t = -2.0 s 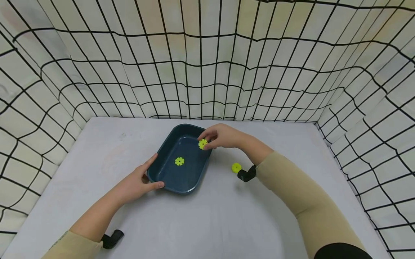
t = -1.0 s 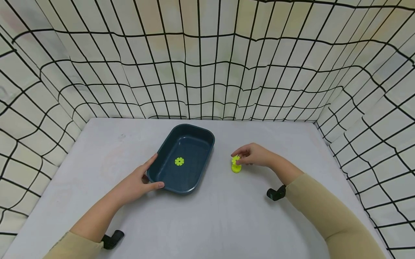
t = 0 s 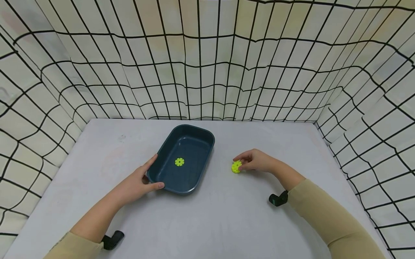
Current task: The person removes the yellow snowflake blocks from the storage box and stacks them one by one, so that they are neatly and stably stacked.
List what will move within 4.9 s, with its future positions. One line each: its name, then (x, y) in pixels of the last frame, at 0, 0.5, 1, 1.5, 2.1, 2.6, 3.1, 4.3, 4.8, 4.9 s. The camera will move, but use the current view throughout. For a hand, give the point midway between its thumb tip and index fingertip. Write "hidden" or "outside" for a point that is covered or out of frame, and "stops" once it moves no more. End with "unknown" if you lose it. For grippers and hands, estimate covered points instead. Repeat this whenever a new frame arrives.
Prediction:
right hand: (227, 165) (228, 166) (227, 167) (227, 167) (224, 159) (209, 148) (182, 151) (171, 164) stops

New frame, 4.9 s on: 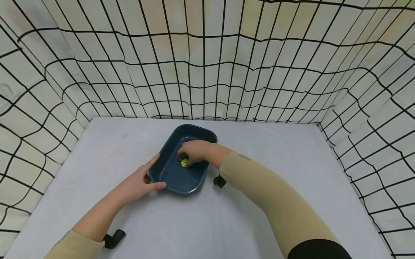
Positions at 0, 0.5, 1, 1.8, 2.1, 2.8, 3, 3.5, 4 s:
right hand: (176, 164) (177, 164) (178, 163) (181, 154) (184, 153) (181, 160) stops

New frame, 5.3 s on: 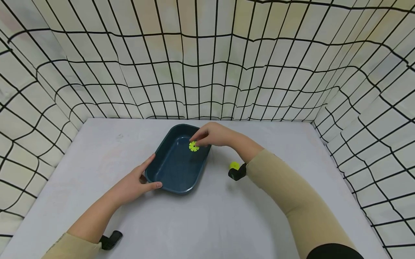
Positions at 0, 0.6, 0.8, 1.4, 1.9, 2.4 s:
yellow snowflake block: (194, 146) (221, 151) (229, 156) (235, 164) stops
right hand: (185, 143) (213, 147) (222, 153) (228, 161) (228, 162) (226, 166)

